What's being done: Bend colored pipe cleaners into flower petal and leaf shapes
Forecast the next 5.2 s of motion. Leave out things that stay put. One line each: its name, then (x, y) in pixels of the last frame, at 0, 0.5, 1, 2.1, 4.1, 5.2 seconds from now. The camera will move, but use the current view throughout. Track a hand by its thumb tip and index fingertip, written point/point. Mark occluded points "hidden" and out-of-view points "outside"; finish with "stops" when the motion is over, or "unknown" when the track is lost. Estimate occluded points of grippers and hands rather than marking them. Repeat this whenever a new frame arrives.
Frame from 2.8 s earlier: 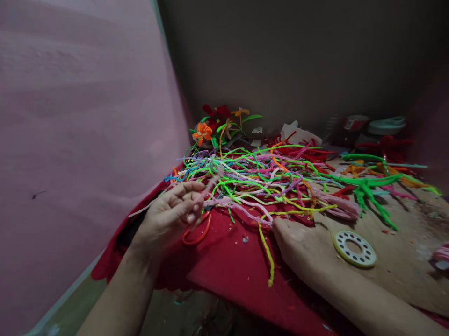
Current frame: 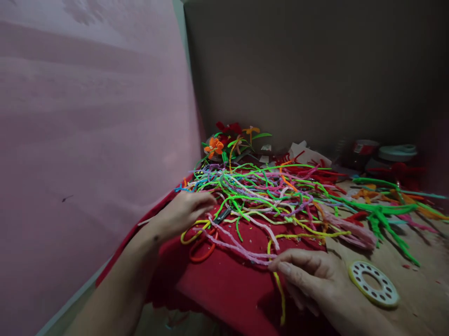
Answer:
pink pipe cleaner: (237, 250) (238, 246) (234, 248) (252, 255) stops
pink pipe cleaner: (228, 235) (229, 233) (228, 233) (248, 255) stops
pale pink pipe cleaner: hidden hidden (166, 179) (257, 213) (280, 260) (288, 262)
left hand: (210, 208)/(215, 210) (199, 209)/(199, 215) (159, 166)/(164, 165) (233, 217)/(242, 216) (190, 231)/(195, 229) (228, 204)/(224, 210)
right hand: (275, 262)/(271, 276) (282, 263)/(272, 266) (273, 265)/(261, 259) (284, 229)/(268, 221) (304, 228)/(299, 239) (286, 212)/(273, 211)

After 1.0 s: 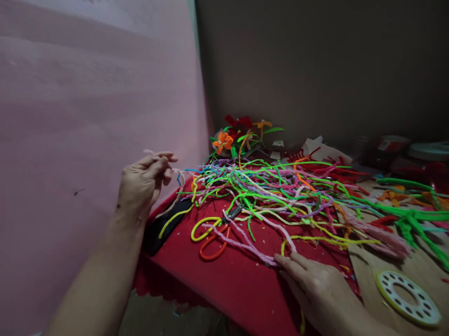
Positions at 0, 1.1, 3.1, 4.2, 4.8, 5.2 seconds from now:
pink pipe cleaner: (246, 247) (265, 255) stops
pink pipe cleaner: (240, 231) (261, 256) stops
pale pink pipe cleaner: (175, 175) (273, 214) (296, 263) (305, 264) stops
left hand: (170, 160)/(174, 159) (251, 218)/(260, 218) (202, 230)/(206, 227) (239, 202)/(234, 208) (240, 202)/(232, 208) (248, 197)/(249, 199)
right hand: (290, 269)/(275, 261) (310, 234)/(287, 223) (328, 232)/(322, 244) (301, 213)/(286, 210) (300, 191)/(292, 193) (298, 190)/(293, 190)

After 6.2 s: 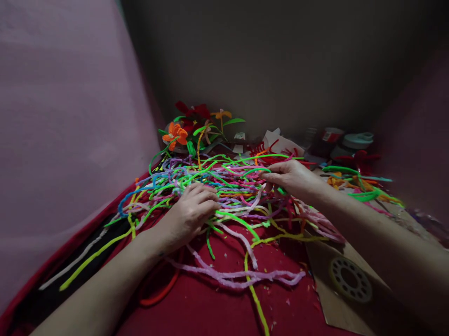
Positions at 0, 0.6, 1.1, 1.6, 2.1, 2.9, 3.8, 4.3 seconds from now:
green pipe cleaner: (270, 172) (284, 157) (297, 156) (309, 134) (347, 121) (275, 225) (245, 215) (245, 207)
left hand: (214, 212)/(221, 213) (194, 181)/(195, 183) (197, 182)/(197, 178) (188, 178)/(191, 177) (187, 179)/(181, 170) (259, 231)/(267, 222) (214, 197)/(210, 197) (200, 184)/(193, 191)
right hand: (261, 176)/(266, 188) (279, 162)/(275, 165) (291, 163)/(287, 160) (306, 150)/(302, 145) (326, 145)/(317, 137) (283, 231)/(278, 234) (296, 248)/(296, 256) (291, 234)/(285, 231)

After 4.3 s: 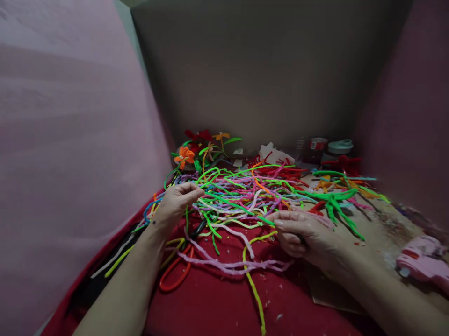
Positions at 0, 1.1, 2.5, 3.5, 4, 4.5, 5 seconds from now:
green pipe cleaner: (239, 207) (250, 231) (254, 237) (254, 237) (254, 237) (245, 209) hidden
lilac pipe cleaner: hidden hidden (231, 205) (235, 168) (227, 163) (230, 161) (225, 196)
left hand: (204, 192)/(199, 198) (198, 196)/(202, 196) (219, 215)/(224, 205) (208, 205)/(204, 176) (210, 199)/(210, 198) (223, 225)/(227, 222) (187, 189)/(187, 182)
right hand: (274, 224)/(271, 223) (264, 238)/(258, 241) (242, 198)/(240, 202) (251, 180)/(252, 183) (254, 179)/(254, 182) (253, 178)/(253, 182) (247, 199)/(249, 204)

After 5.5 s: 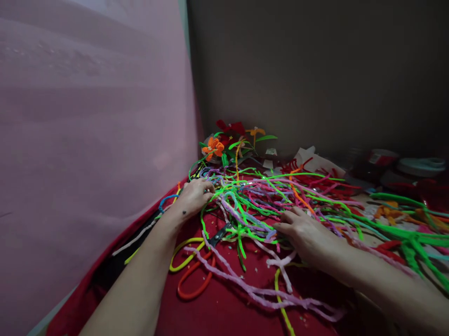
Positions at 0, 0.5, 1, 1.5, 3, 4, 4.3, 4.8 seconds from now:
green pipe cleaner: hidden hidden (204, 164) (197, 167) (253, 189) (303, 240) (303, 235) (303, 239)
left hand: (212, 194)/(215, 195) (218, 186)/(219, 192) (187, 165)/(190, 168) (181, 165)/(183, 165) (231, 185)/(230, 192) (324, 256)/(317, 229) (322, 246)/(314, 234) (318, 245)/(308, 241)
right hand: (284, 235)/(275, 235) (284, 237)/(275, 235) (286, 236)/(274, 233) (280, 216)/(266, 210) (271, 185)/(269, 184) (307, 244)/(313, 260) (307, 247)/(309, 268) (320, 257)/(305, 275)

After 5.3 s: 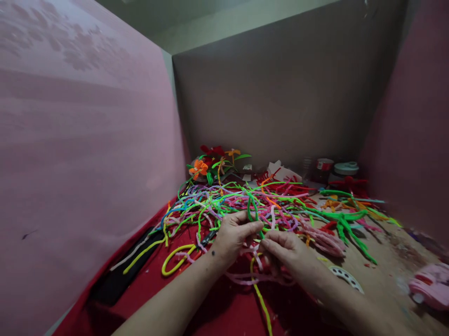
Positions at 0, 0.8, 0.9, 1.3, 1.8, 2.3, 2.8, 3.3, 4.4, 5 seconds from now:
green pipe cleaner: (255, 220) (250, 229) (250, 231) (256, 226) (257, 220) (257, 223) (257, 225) (259, 225) (264, 224) (264, 235)
left hand: (264, 224)/(260, 229) (244, 206)/(238, 217) (243, 206)/(241, 214) (226, 195)/(225, 200) (264, 225)/(256, 232) (262, 224)/(255, 232) (261, 223)/(257, 232) (265, 228)/(262, 232) (245, 208)/(247, 207) (261, 223)/(264, 224)
right hand: (258, 239)/(265, 255) (255, 248)/(262, 264) (255, 248)/(263, 265) (259, 243)/(263, 259) (263, 241)/(263, 248) (258, 242)/(263, 252) (260, 244)/(270, 265) (259, 240)/(263, 252) (279, 218)/(277, 218) (264, 232)/(257, 241)

